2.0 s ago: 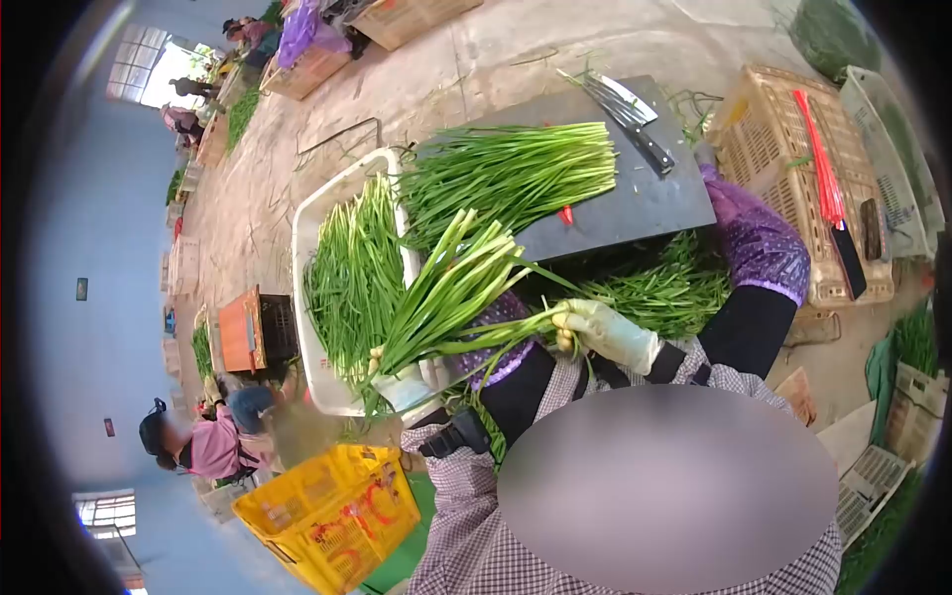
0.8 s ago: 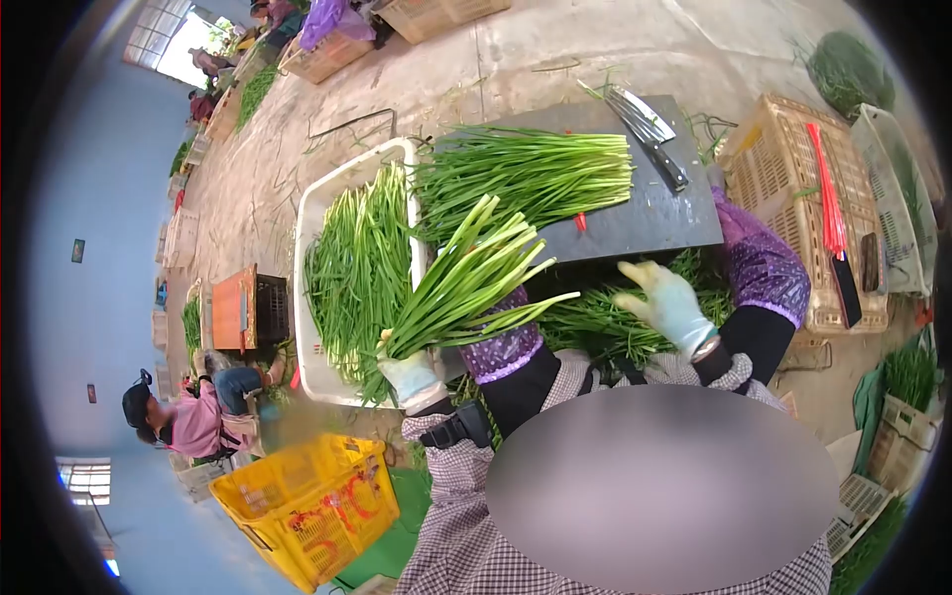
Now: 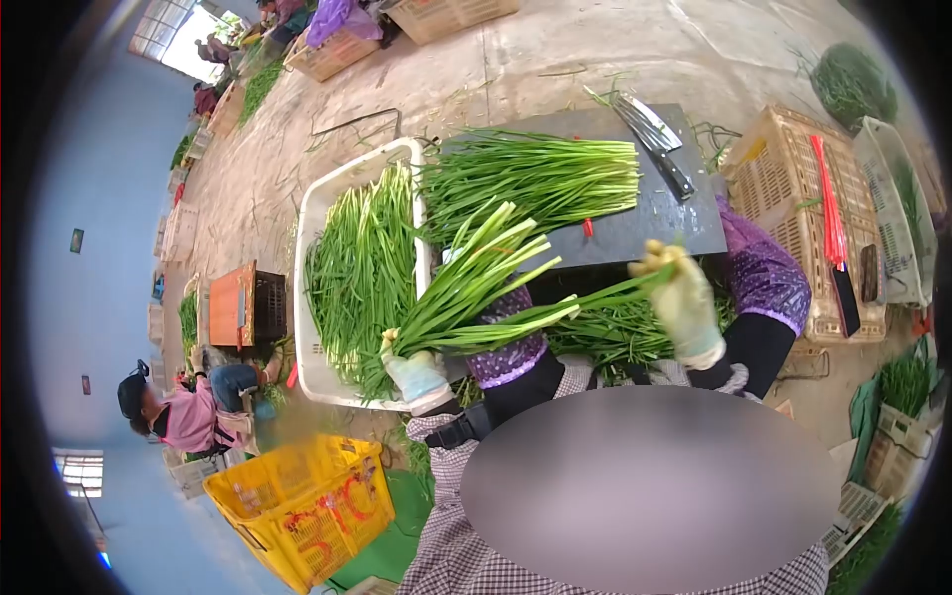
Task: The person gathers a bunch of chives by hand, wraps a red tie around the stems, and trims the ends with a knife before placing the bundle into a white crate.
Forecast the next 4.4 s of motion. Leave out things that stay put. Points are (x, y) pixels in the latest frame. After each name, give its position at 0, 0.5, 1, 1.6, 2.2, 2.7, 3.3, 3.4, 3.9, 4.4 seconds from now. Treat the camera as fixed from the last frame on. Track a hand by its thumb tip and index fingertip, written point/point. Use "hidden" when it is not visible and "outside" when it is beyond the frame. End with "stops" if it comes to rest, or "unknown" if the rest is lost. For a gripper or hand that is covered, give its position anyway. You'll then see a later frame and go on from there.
handful of chives: (461, 290) (465, 290) (467, 286) (464, 290) (461, 303) (471, 304) (444, 313) (461, 313) (483, 315) (483, 317)
left hand: (421, 344)/(395, 328) (426, 344)/(393, 330) (422, 343)/(389, 331) (416, 338)/(387, 330) (379, 332)/(377, 320) (371, 320)/(376, 308) (362, 313)/(362, 294) (362, 316)/(363, 299) (374, 308)/(375, 299) (381, 312)/(384, 306)
right hand: (680, 252)/(667, 261) (577, 317)/(576, 295) (524, 374)/(507, 375) (667, 270)/(658, 273) (522, 259)/(537, 255) (624, 296)/(620, 287) (513, 283)/(515, 272) (580, 279)/(580, 272) (577, 305)/(556, 290) (553, 303)/(541, 301)

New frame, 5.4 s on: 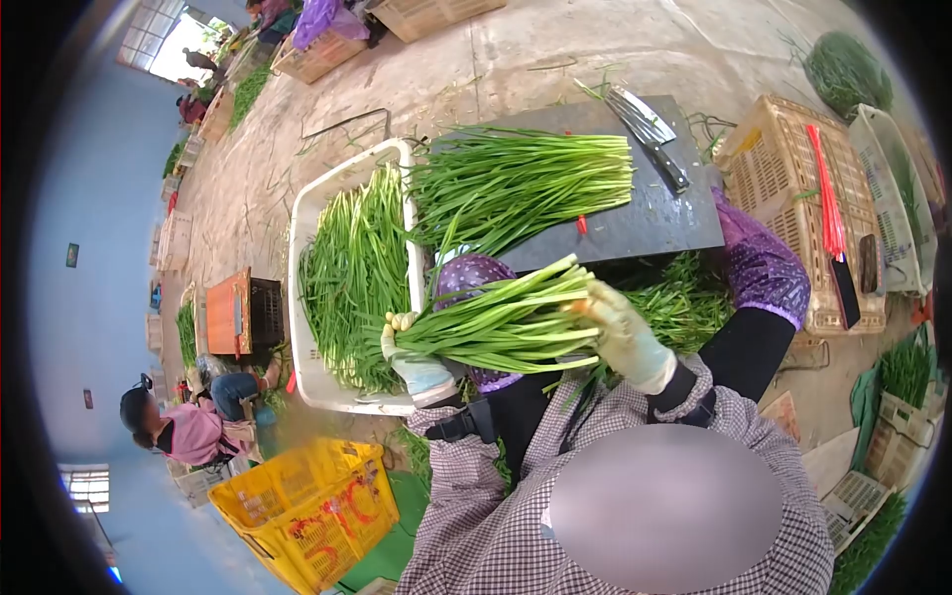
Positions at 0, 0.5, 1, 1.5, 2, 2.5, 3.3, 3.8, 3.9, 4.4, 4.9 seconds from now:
handful of chives: (491, 321) (486, 316) (482, 324) (474, 326) (483, 329) (471, 330) hidden hidden hidden hidden (602, 351)
left hand: (389, 324)/(392, 321) (389, 323)/(396, 327) (391, 324)/(393, 322) (378, 323)/(375, 314) (374, 321)/(373, 312) (394, 334)/(387, 315) (730, 324)/(730, 304) (788, 359)/(785, 342) (805, 374)/(802, 358) (880, 394)/(876, 379) (808, 218)/(815, 215)
right hand: (582, 303)/(568, 296) (657, 331)/(665, 306) (618, 293)/(608, 298) (548, 319)/(539, 319) (570, 305)/(555, 299) (575, 325)/(570, 307) (568, 307)/(566, 292) (658, 337)/(662, 336) (669, 346)/(677, 338) (746, 385)/(781, 358) (708, 340)/(710, 343)

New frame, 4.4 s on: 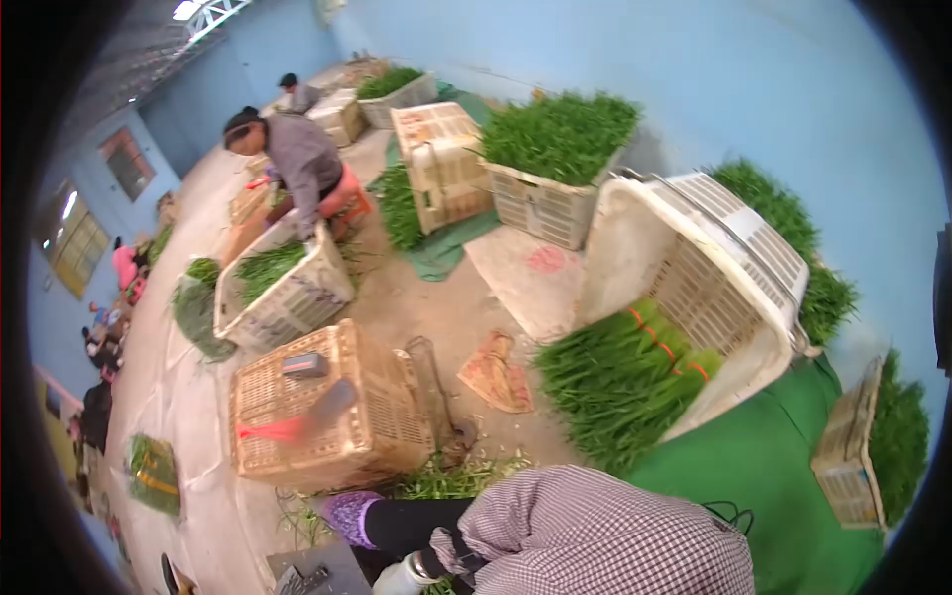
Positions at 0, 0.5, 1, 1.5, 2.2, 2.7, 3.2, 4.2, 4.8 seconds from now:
left hand: (304, 506)/(306, 496) (266, 579)/(262, 575) unknown
right hand: (409, 539)/(379, 513) outside/(384, 594) outside outside outside outside outside outside outside

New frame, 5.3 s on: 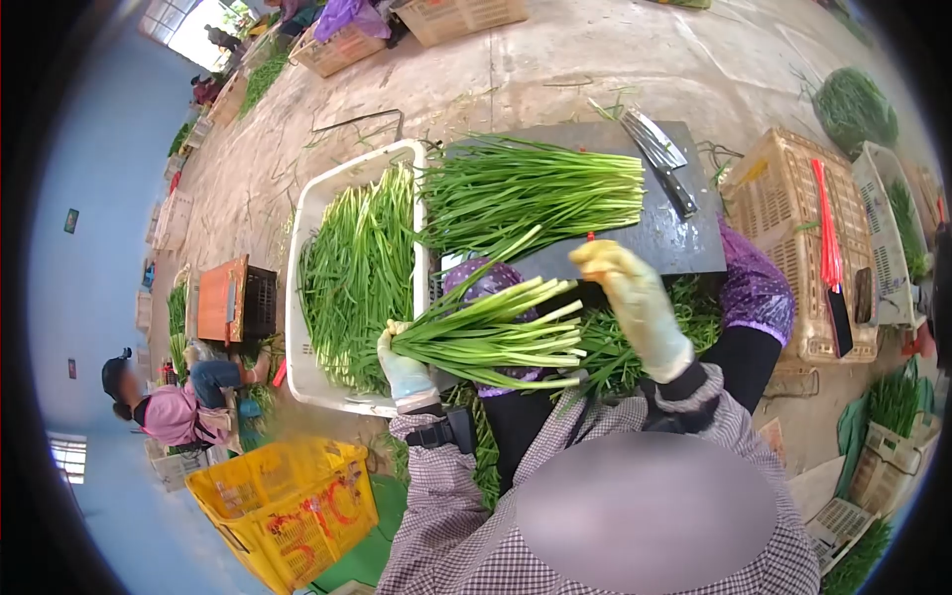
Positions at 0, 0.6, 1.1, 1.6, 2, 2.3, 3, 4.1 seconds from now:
left hand: (389, 330)/(393, 324) (396, 323)/(398, 314) (385, 320)/(388, 322) (383, 319)/(384, 323) (380, 320)/(384, 326) (385, 325)/(386, 328) (382, 324)/(384, 326) (374, 272)/(383, 263)
right hand: (598, 280)/(590, 282) (582, 334)/(569, 327) (575, 332)/(560, 327) (552, 352)/(539, 345) (559, 340)/(546, 352) (652, 314)/(636, 327) (567, 353)/(558, 345) (582, 278)/(564, 241)

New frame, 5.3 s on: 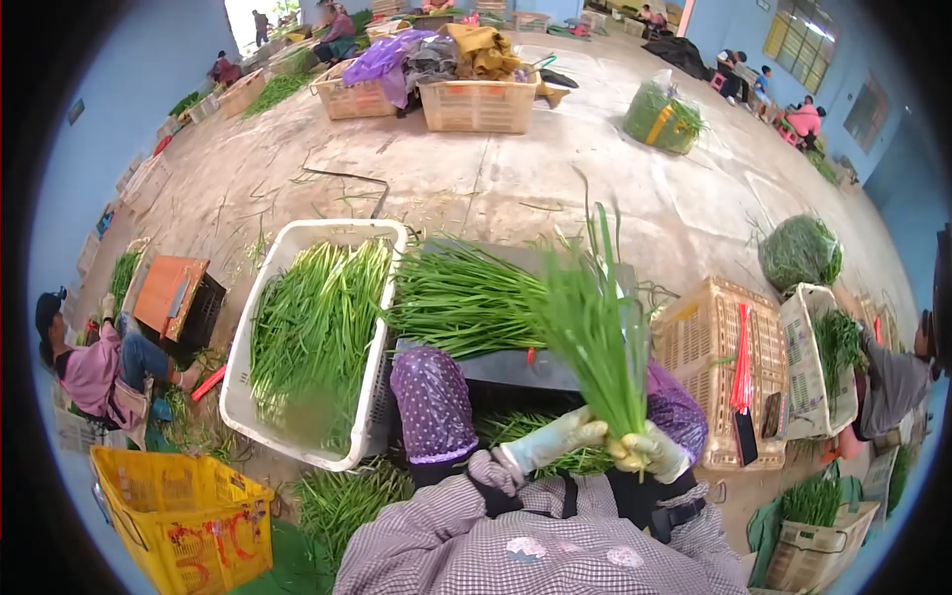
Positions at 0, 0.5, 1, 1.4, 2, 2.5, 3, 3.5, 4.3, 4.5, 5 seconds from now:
handful of chives: (602, 350) (674, 295) (509, 287) (477, 308) (478, 293) (445, 306) (479, 303) hidden hidden hidden hidden
left hand: (607, 422)/(620, 406) (628, 380)/(625, 344) (559, 320)/(558, 302) (506, 313)/(511, 289) (511, 336)/(528, 302) (460, 323)/(479, 293) (455, 286)/(460, 275) (546, 315)/(540, 267) (534, 329)/(537, 266) (531, 328)/(536, 272) (533, 333)/(536, 280)
right hand: (629, 437)/(604, 432) (630, 335)/(630, 302) (634, 334)/(628, 317) (608, 341)/(608, 328) (576, 365)/(580, 364) (584, 395)/(594, 394) (557, 327)/(552, 300) (563, 299)/(559, 277) (542, 285)/(547, 290) (532, 306)/(543, 277) (542, 331)/(544, 281)

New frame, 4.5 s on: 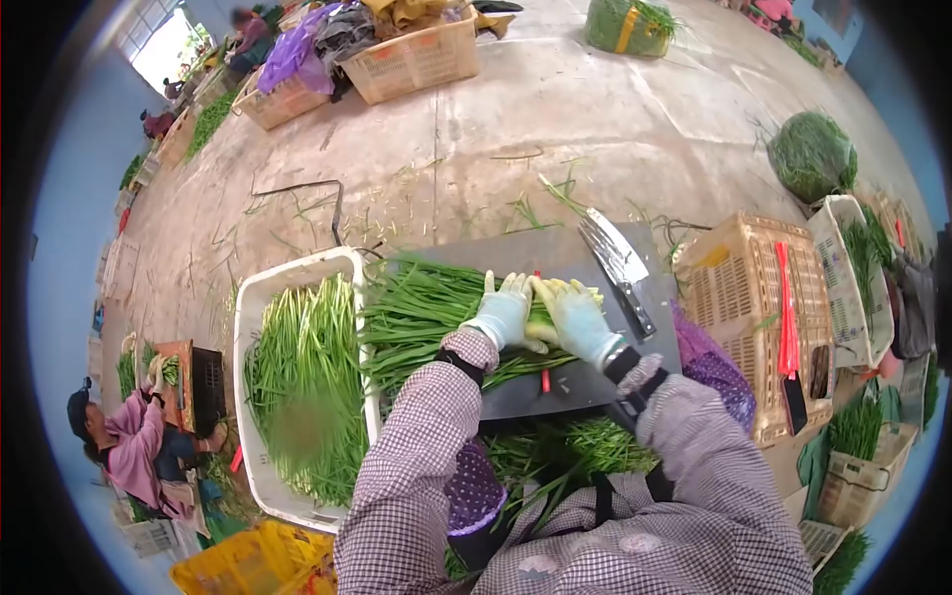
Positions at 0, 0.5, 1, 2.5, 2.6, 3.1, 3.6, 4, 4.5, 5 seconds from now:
large bundle of chives: (461, 312) (462, 317) (463, 324) (447, 348) (435, 360) (431, 358) (468, 350) (466, 354) (445, 351) (448, 350)
red tie: (546, 379) (546, 379) (546, 365) hidden hidden hidden (552, 345) (546, 340) (544, 314) (551, 313)
left hand: (539, 351)/(529, 273) (543, 356)/(531, 283) (541, 351)/(531, 285) (501, 320)/(505, 290) (484, 316)/(489, 289) (435, 336)/(420, 308) (550, 359)/(535, 322) (550, 358)/(535, 319) (550, 342)/(537, 321) (552, 352)/(533, 323)
right hand: (533, 327)/(539, 283) (554, 351)/(542, 291) (552, 374)/(558, 365) (434, 340)/(419, 331) (383, 356)/(366, 352) (299, 338)/(295, 331) (581, 442)/(587, 428) (543, 350)/(548, 341) (541, 332)/(536, 312) (543, 319)/(549, 313)

